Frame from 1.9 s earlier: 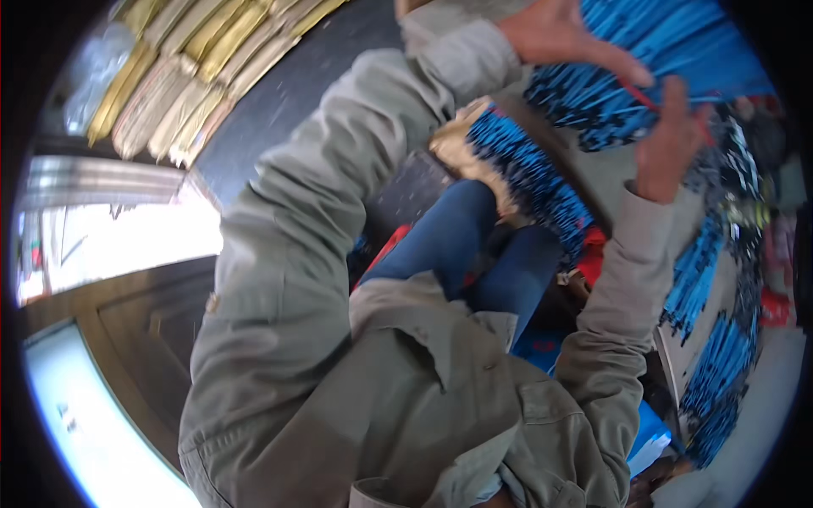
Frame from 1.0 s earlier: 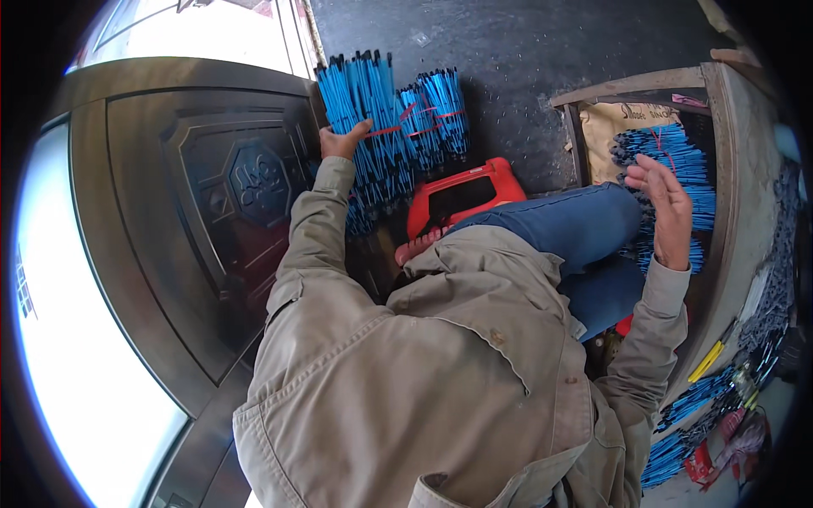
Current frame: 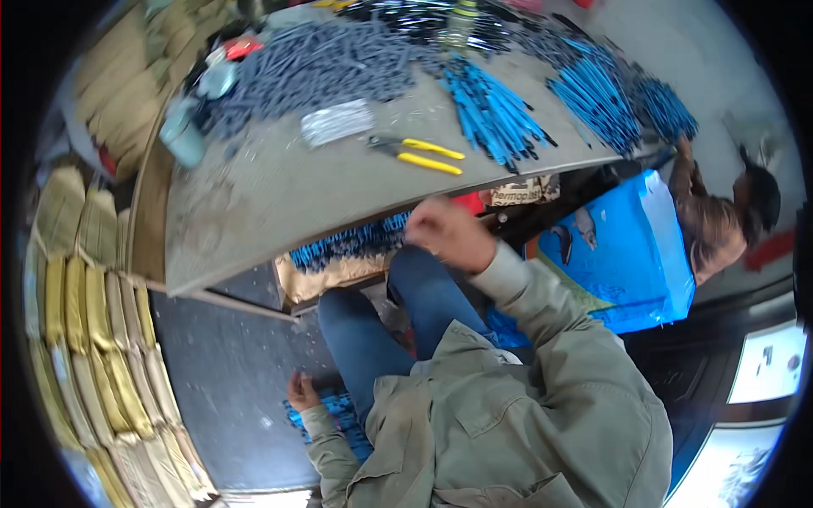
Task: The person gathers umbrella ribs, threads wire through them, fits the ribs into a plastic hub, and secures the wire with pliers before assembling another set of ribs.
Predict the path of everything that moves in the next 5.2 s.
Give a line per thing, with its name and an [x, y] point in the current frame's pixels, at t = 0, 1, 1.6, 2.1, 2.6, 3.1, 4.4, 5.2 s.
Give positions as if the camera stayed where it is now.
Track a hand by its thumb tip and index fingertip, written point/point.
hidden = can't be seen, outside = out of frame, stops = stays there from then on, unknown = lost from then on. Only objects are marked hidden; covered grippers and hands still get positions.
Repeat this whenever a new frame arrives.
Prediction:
bunch of blue and black umbrella ribs: hidden [454, 184] [396, 216] [400, 239] [376, 210] [399, 227] [404, 226] [402, 203]
left hand: [303, 376]/[296, 371] [441, 165]/[428, 141] [371, 189]/[376, 185] [389, 214]/[406, 224] [354, 180]/[373, 171] [371, 193]/[374, 188] [386, 190]/[398, 192] [408, 181]/[404, 175]
right hand: [411, 234]/[407, 226] [483, 202]/[482, 212] [477, 104]/[493, 105] [530, 81]/[529, 85] [518, 160]/[506, 169] [494, 116]/[506, 115] [472, 120]/[479, 113] [449, 223]/[448, 211]

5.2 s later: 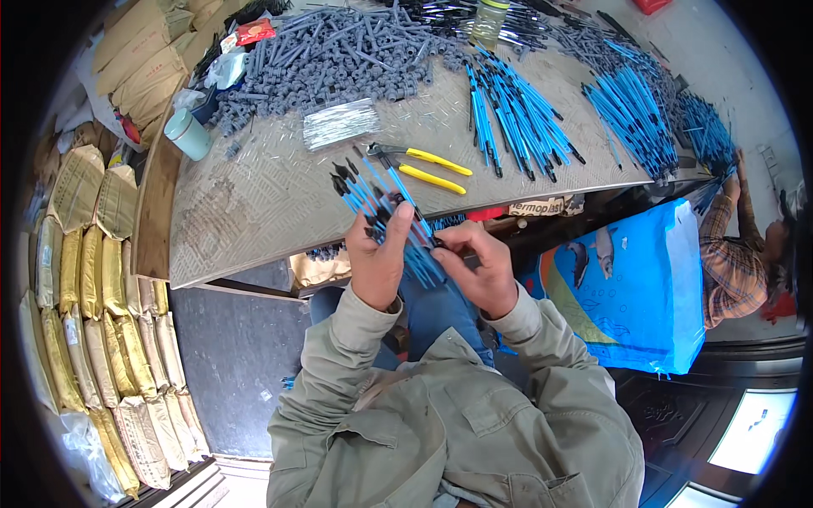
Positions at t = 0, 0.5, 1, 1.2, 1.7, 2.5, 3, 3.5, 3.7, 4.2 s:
bunch of blue and black umbrella ribs: [394, 226] [373, 231] [384, 255] [401, 262] [389, 255] [378, 260] [374, 266] [370, 270] [368, 259] [370, 255]
left hand: [400, 205]/[400, 195] [358, 199]/[363, 190] [381, 224]/[407, 235] [401, 231]/[423, 241] [379, 215]/[399, 206] [376, 230]/[375, 214] [379, 240]/[388, 227] [374, 239]/[384, 227] [362, 221]/[370, 211] [356, 225]/[358, 212]
right hand: [443, 250]/[443, 238] [459, 105]/[471, 100] [508, 95]/[517, 98] [528, 88]/[533, 93] [572, 103]/[563, 108] [478, 107]/[500, 114] [479, 121]/[491, 117] [498, 120]/[502, 112] [493, 184]/[487, 167] [425, 230]/[417, 215]

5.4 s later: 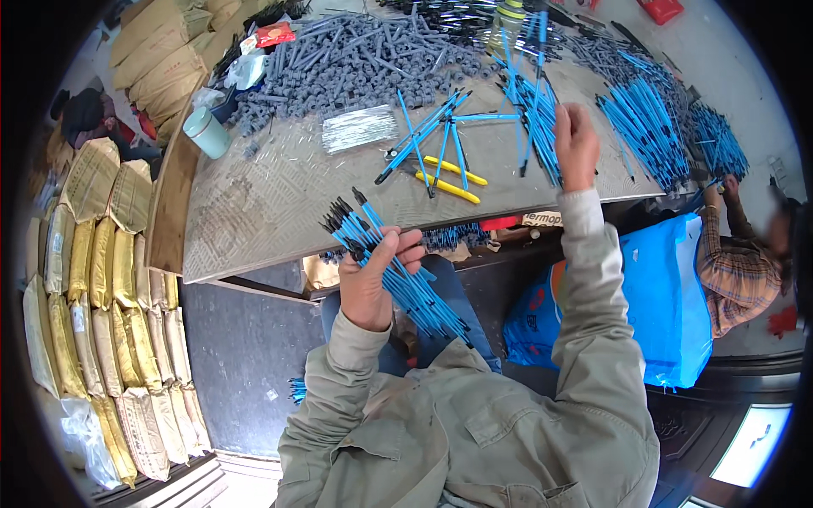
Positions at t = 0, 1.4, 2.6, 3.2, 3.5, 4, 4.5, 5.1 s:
bunch of blue and black umbrella ribs: [396, 271] [311, 294] [414, 292] [379, 262] [368, 267] [331, 263] [354, 258] [345, 230]
left hand: [391, 239]/[394, 231] [295, 282]/[298, 253] [440, 301]/[439, 289] [428, 293]/[435, 261] [384, 262]/[397, 221] [369, 307]/[382, 247] [369, 286]/[383, 267] [360, 239]/[374, 223]
right hand: [563, 111]/[560, 113] [514, 132]/[518, 124] [422, 293]/[414, 273] [439, 271]/[373, 263] [395, 301]/[347, 327] [436, 297]/[347, 305] [393, 120]/[373, 126] [356, 123]/[362, 120]

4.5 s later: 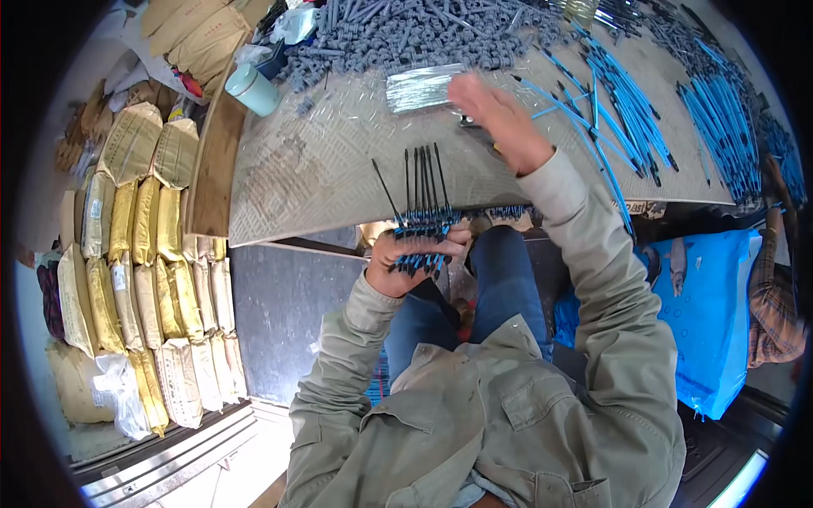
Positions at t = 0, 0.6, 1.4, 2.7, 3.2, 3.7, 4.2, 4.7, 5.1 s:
bunch of blue and black umbrella ribs: [422, 231] [415, 200] [420, 195] stops
thin silver wire: hidden [425, 81] [460, 183] [428, 186] [424, 186] [424, 201] [426, 194] [399, 195] [398, 199]
thin silver wire: hidden hidden hidden hidden hidden hidden [422, 79] [465, 156] [454, 156]
left hand: [437, 264]/[454, 245] [432, 213]/[447, 194] [426, 213]/[442, 192] [426, 220]/[438, 200] [435, 226]/[445, 205] [454, 228]/[455, 206] [455, 224]/[456, 213] [450, 222]/[453, 207] [448, 226]/[448, 206]
right hand: [474, 81]/[448, 85] [426, 79]/[433, 76] [489, 191]/[476, 176] [480, 193]/[460, 175] [469, 194]/[458, 174] [450, 120]/[439, 107] [438, 72]/[438, 72] [490, 158]/[480, 148] [480, 162]/[466, 148]

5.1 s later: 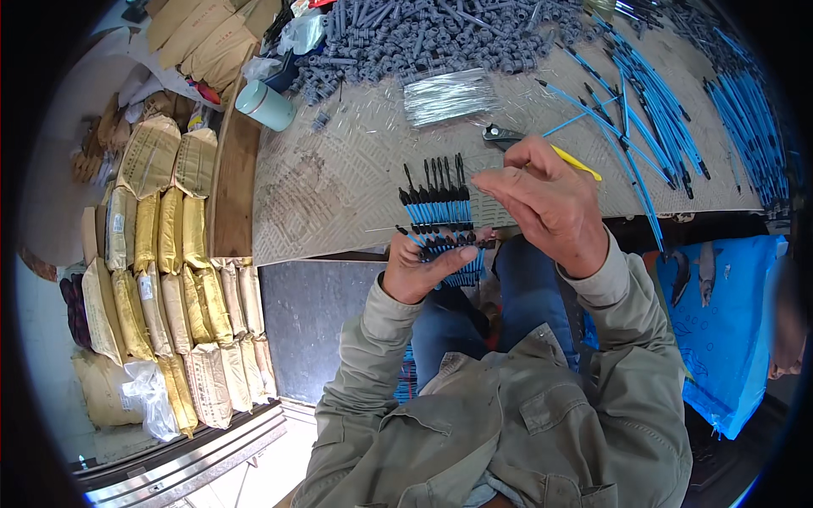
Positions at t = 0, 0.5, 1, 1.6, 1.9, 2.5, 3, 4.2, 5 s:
bunch of blue and black umbrella ribs: [442, 218] [443, 219] [443, 222] [439, 224] [440, 229] [440, 236] [438, 240] [444, 233] [453, 259]
thin silver wire: [419, 227] [425, 228] [431, 233] [415, 240] [414, 245] [421, 254] [412, 252] [427, 253] [453, 315]
thin silver wire: [475, 185] [466, 187] [470, 196] [443, 202] [437, 203] hidden hidden [445, 209] [461, 288]
left hand: [471, 255]/[471, 234] [473, 253]/[475, 230] [475, 259]/[478, 229] [469, 265]/[470, 228] [467, 269]/[466, 238] [468, 275]/[472, 255] [461, 277]/[470, 254] [472, 275]/[479, 246] [458, 297]/[478, 260]
right hand: [504, 190]/[488, 178] [493, 189]/[484, 181] [488, 202]/[482, 186] [451, 213]/[446, 190] [450, 210]/[443, 191] [428, 221]/[422, 200] [432, 228]/[412, 208] [483, 225]/[481, 207] [452, 231]/[423, 205]

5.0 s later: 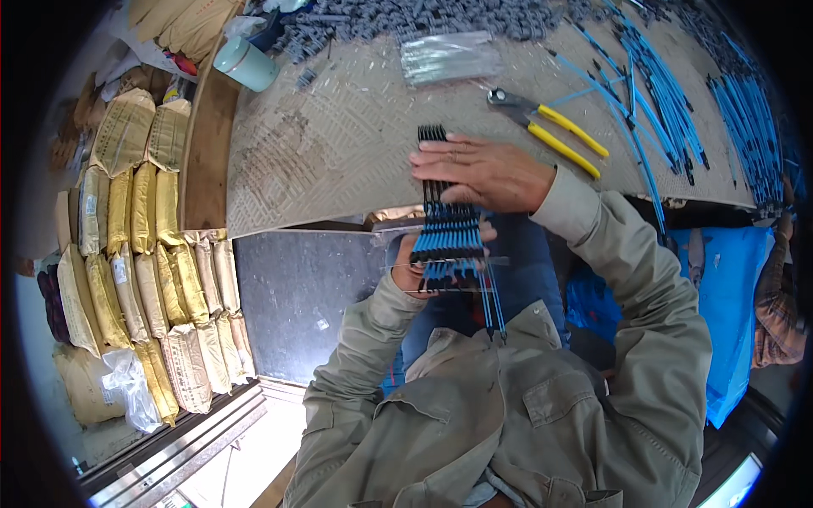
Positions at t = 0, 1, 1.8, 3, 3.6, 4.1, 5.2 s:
thin silver wire: [451, 290] [435, 286] [442, 249] [442, 282] [444, 284] [447, 284] hidden
thin silver wire: [460, 260] [453, 260] [449, 233] [451, 269] [451, 272] [452, 271] hidden
left hand: [456, 269]/[478, 230] [435, 302]/[454, 249] [421, 245]/[459, 179] [430, 211]/[468, 178] [427, 212]/[467, 176] [423, 217]/[468, 176] unknown
right hand: [448, 198]/[418, 169] [448, 171]/[427, 143] [447, 144]/[431, 135] [518, 134]/[500, 125] [522, 131]/[502, 124] [522, 129]/[502, 122] [521, 124]/[503, 118]

